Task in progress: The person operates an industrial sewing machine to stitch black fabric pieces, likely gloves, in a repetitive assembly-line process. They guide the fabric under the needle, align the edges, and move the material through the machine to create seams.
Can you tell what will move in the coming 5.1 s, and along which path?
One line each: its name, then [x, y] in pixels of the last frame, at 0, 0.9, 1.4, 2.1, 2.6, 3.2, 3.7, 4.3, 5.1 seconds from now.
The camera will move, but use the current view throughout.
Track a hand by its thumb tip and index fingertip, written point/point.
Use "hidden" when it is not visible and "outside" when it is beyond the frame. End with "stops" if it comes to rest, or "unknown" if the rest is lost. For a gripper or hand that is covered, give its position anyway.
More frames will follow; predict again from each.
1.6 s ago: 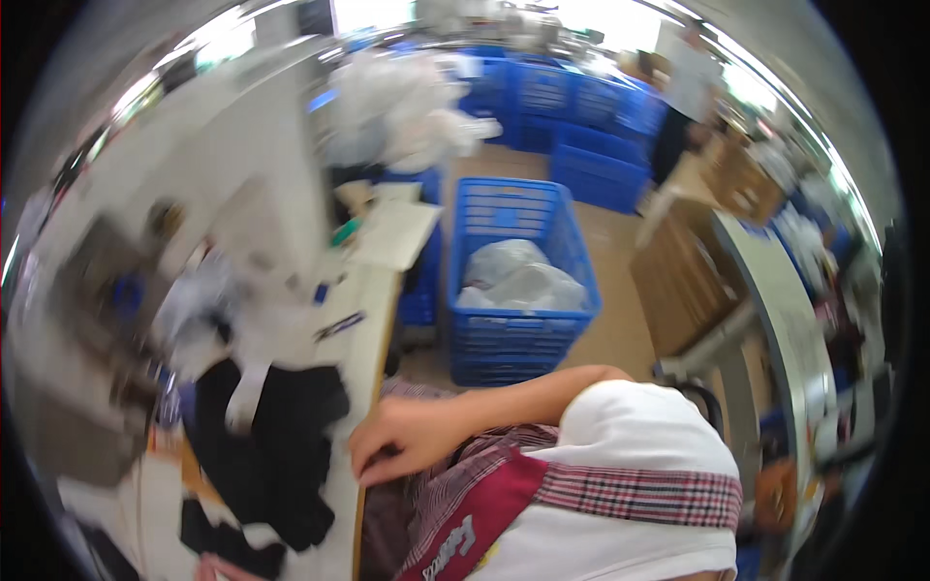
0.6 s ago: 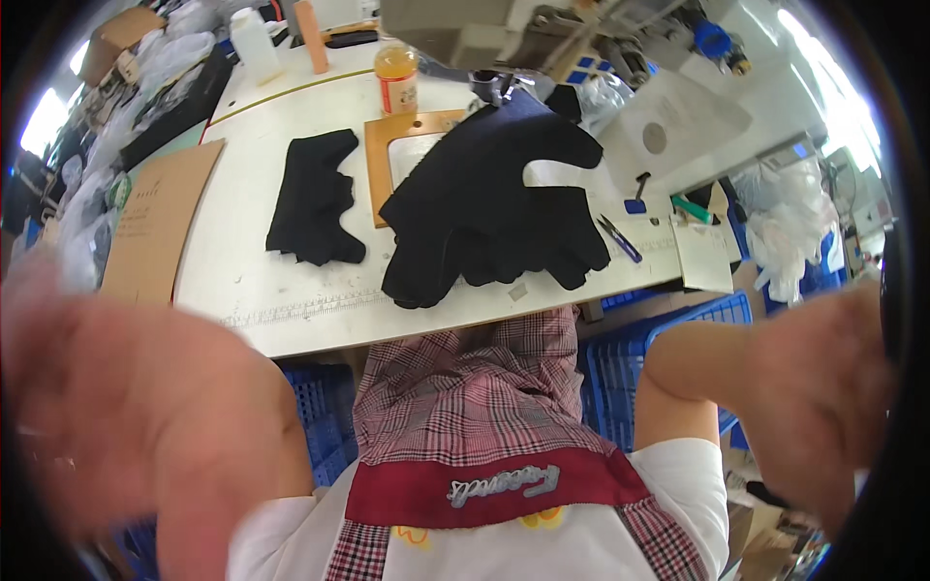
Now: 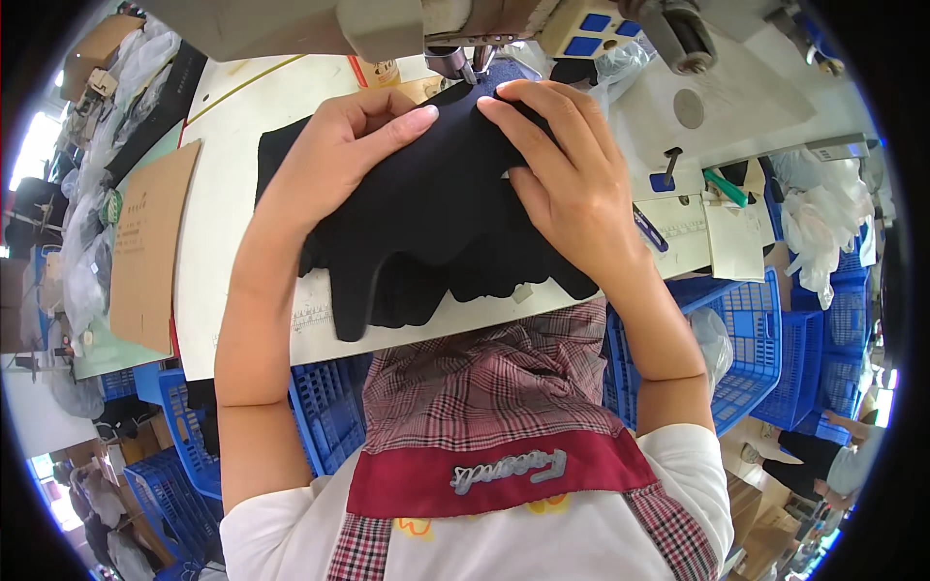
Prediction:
black fabric piece: [436, 189] [436, 192] [444, 180] [464, 195] [475, 192] [484, 156] [476, 127] [473, 109] [492, 80]
left hand: [431, 112]/[428, 128] [429, 121]/[423, 134] [431, 112]/[430, 125] [448, 101]/[447, 119] [393, 167]/[413, 122] [417, 171]/[456, 126] [416, 148]/[455, 105] [418, 124]/[445, 83] [443, 112]/[446, 87]
right hand: [521, 162]/[498, 107] [506, 152]/[490, 111] [519, 151]/[493, 104] [522, 169]/[493, 118] [525, 167]/[494, 116] [548, 221]/[528, 164] [529, 180]/[497, 123] [516, 149]/[492, 99] [512, 149]/[497, 108]

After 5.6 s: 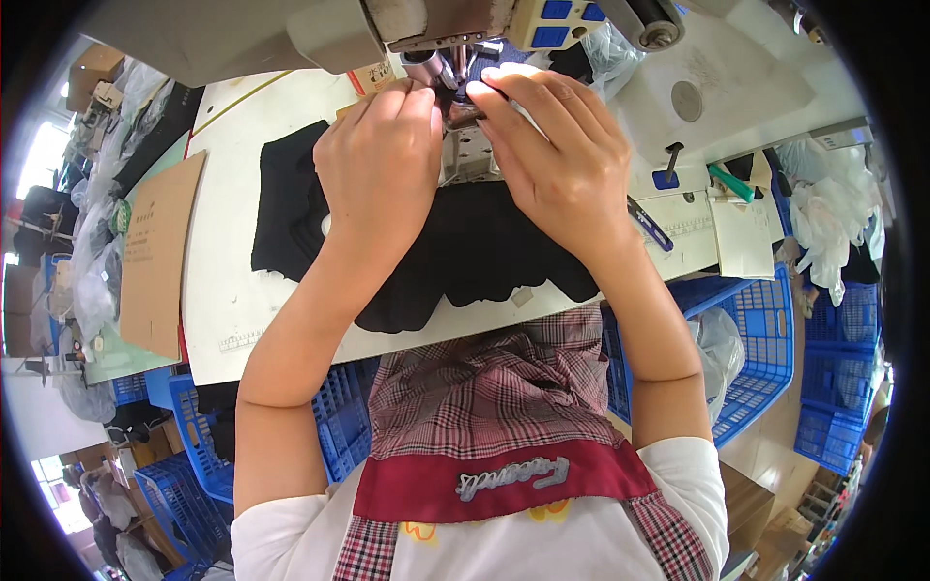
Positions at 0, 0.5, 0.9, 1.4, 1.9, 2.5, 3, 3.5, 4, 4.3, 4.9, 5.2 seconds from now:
black fabric piece: [485, 64] [473, 79] [433, 93] [362, 24] [318, 187] [314, 190] [303, 186] [278, 190] stops
black fabric piece: [472, 244] [472, 244] [472, 244] [472, 244] [472, 244] [472, 244] [472, 248] [504, 219] [464, 209] [451, 199] [439, 183] [438, 176]
left hand: [428, 111]/[418, 104] [424, 106]/[417, 99] [401, 148]/[406, 143] [357, 30]/[361, 36] [311, 170]/[289, 158] [343, 202]/[279, 164] [322, 207]/[264, 162] [487, 202]/[476, 156] [446, 139]/[447, 151] [436, 117]/[440, 137] [430, 104]/[435, 120] [429, 100]/[432, 114]
right hand: [499, 127]/[490, 94] [493, 116]/[492, 87] [501, 125]/[497, 91] [550, 138]/[539, 93] [589, 234]/[602, 178] [570, 243]/[581, 164] [572, 219]/[590, 173] [531, 181]/[520, 126] [557, 208]/[517, 142] [531, 174]/[492, 113] [515, 154]/[481, 102] [518, 154]/[479, 97]

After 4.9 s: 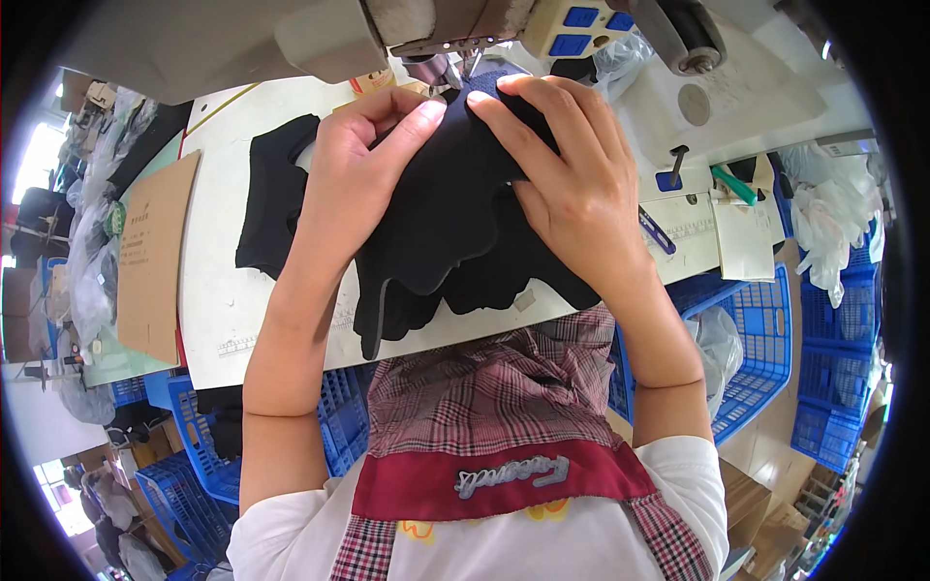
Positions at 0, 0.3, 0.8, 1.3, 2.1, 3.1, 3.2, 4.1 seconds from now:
black fabric piece: [443, 189] [442, 182] [433, 201] [447, 183] [482, 201] [481, 130] [482, 124] [509, 85]
left hand: [434, 107]/[439, 122] [432, 102]/[435, 116] [419, 140]/[425, 133] [426, 130]/[429, 124] [390, 154]/[392, 118] [407, 144]/[441, 100] [406, 140]/[438, 97] [419, 126]/[434, 97]
right hand: [521, 159]/[488, 105] [524, 158]/[486, 101] [511, 173]/[482, 121] [512, 165]/[484, 111] [524, 179]/[486, 134] [530, 166]/[482, 114] [527, 159]/[482, 111] [501, 145]/[496, 112]

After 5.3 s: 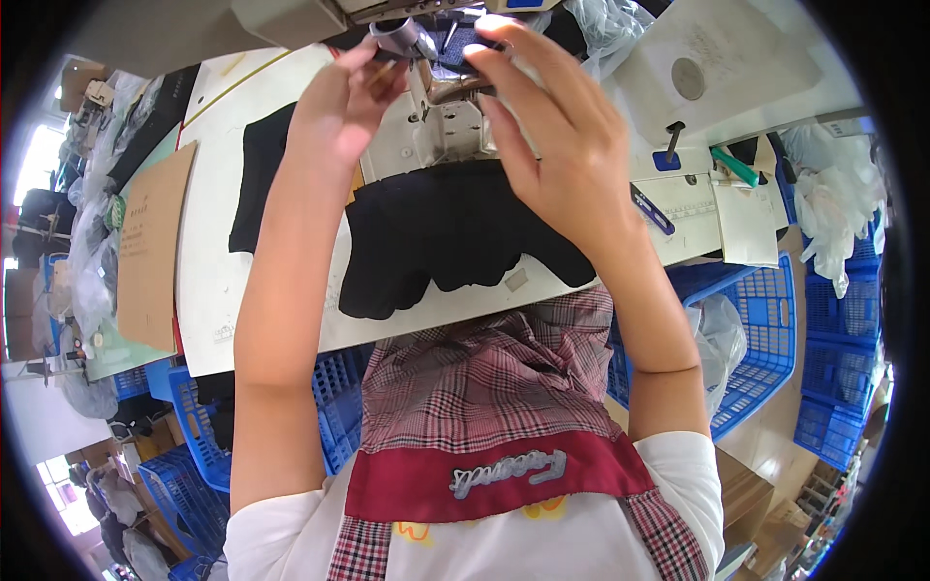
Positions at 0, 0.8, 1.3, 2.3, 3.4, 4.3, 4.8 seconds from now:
black fabric piece: [462, 41] [258, 184] stops
black fabric piece: [458, 229] [446, 231] [423, 175] [406, 161] [434, 169] [472, 157] [458, 124]
left hand: [349, 38]/[372, 41] [357, 160]/[344, 134] [417, 89]/[420, 111] [398, 85]/[405, 97] [410, 99]/[420, 107] [385, 165]/[430, 114] [382, 147]/[428, 90]
right hand: [495, 94]/[486, 60] [518, 200]/[528, 173] [505, 182]/[477, 101] [484, 132]/[465, 79] [496, 155]/[465, 101] [514, 175]/[486, 113] [519, 172]/[457, 110]

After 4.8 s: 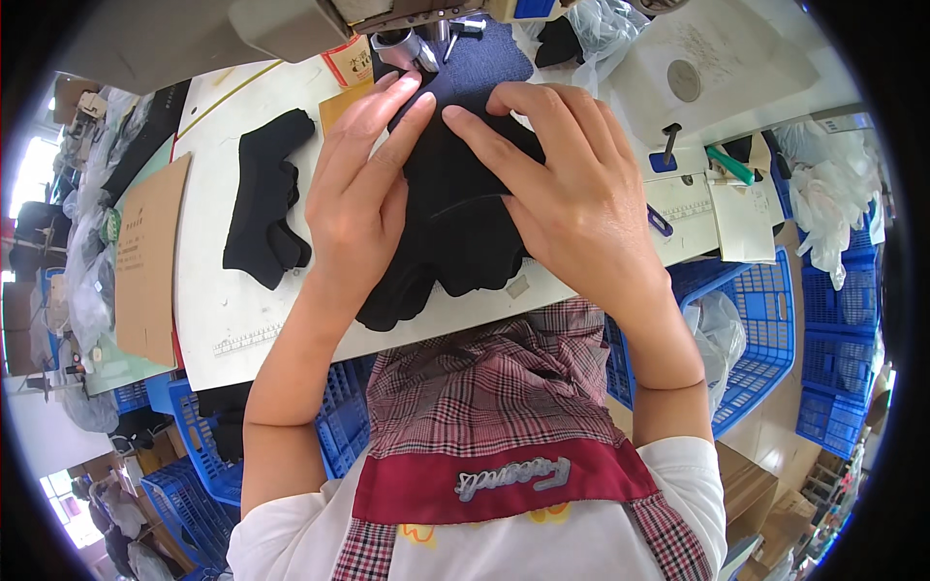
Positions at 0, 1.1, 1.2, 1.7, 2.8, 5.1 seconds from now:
black fabric piece: [462, 134] [468, 73] [475, 59] [478, 50] [443, 62] [237, 192]
left hand: [383, 157]/[430, 99] [396, 117]/[416, 78] [403, 115]/[413, 76] [414, 106]/[409, 80] [369, 99]/[405, 125] unknown
right hand: [522, 180]/[461, 119] [485, 145]/[470, 93] [486, 143]/[471, 93] [492, 119]/[483, 77] [487, 101]/[482, 69] unknown

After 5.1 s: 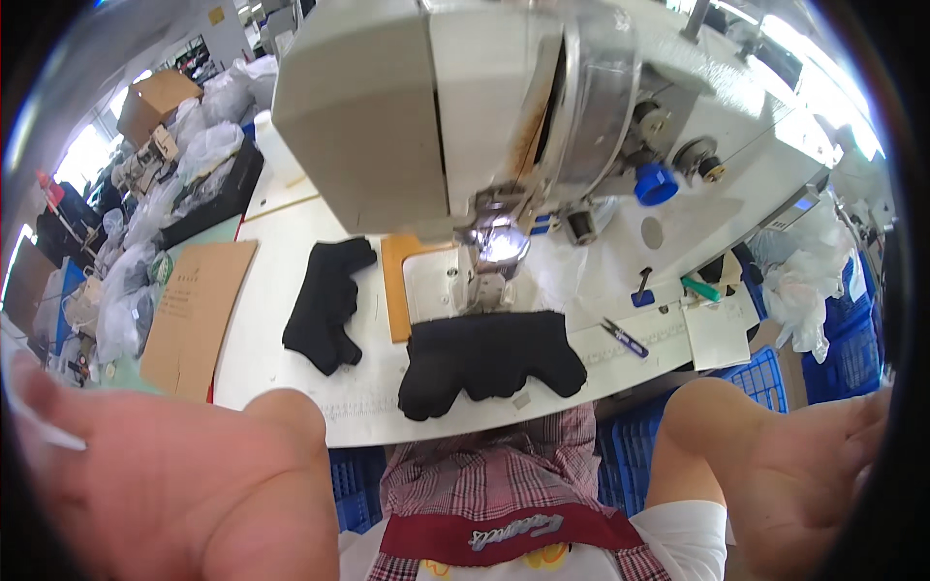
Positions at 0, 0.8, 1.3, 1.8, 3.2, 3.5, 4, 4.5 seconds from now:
black fabric piece: [487, 356] [509, 346] [491, 371] [472, 336] [448, 313] [443, 318] [450, 321] [462, 319]
left hand: [304, 569]/[174, 561] [478, 364]/[467, 308] [483, 353]/[467, 331] [471, 276]/[464, 296] [460, 259]/[457, 252] [457, 282]/[456, 268] [460, 276]/[465, 267] [463, 263]/[464, 262]

